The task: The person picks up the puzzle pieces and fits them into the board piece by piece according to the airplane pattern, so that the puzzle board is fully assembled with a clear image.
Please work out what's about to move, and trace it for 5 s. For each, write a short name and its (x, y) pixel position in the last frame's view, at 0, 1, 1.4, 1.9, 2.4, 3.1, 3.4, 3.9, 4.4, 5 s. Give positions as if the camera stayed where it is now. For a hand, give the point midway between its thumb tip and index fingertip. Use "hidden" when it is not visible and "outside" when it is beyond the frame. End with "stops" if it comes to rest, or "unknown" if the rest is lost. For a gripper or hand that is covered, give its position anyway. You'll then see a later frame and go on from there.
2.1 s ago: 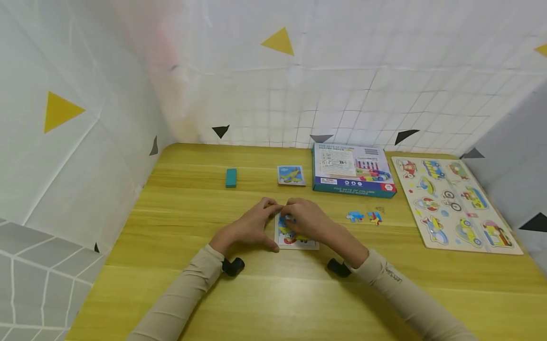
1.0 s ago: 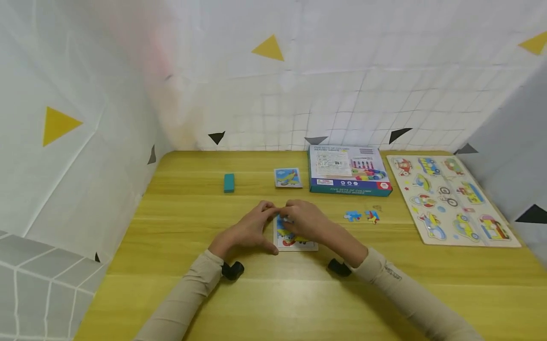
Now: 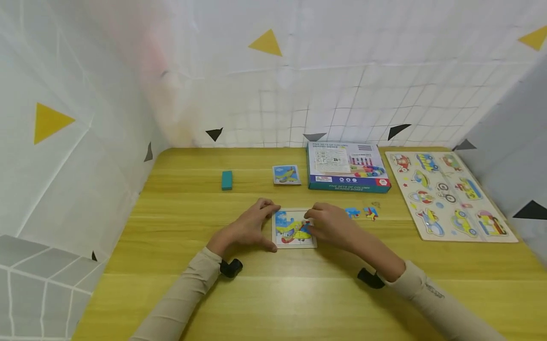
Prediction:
blue sky puzzle piece: (352, 212) (352, 212) (349, 213) (350, 212) (349, 213) (344, 215) (341, 215) (327, 214) (314, 213) (302, 215)
right hand: (311, 225) (344, 216) (350, 215) (350, 216) (350, 215) (346, 217) (341, 217) (328, 217) (315, 216) (302, 218)

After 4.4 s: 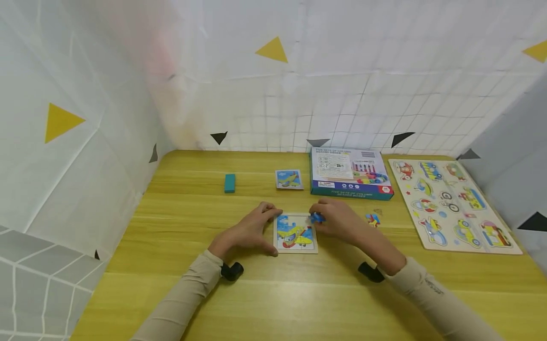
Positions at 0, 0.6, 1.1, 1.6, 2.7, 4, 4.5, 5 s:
blue sky puzzle piece: (316, 218) (304, 220) (297, 220) stops
right hand: (317, 221) (304, 223) (298, 223) (296, 223) (294, 223) (320, 223) (340, 223) (362, 221)

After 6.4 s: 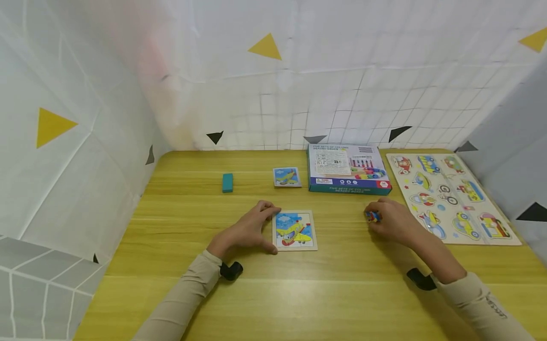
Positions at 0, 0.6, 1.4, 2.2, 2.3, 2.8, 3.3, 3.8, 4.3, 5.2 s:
blue, red and yellow puzzle piece: (373, 216) (373, 218) (366, 216) (344, 212) (342, 213) (333, 212) (322, 214) (314, 214) (308, 216) (303, 218)
right hand: (374, 220) (373, 222) (366, 220) (344, 217) (341, 217) (332, 218) (322, 220) (314, 220) (309, 220) (306, 223)

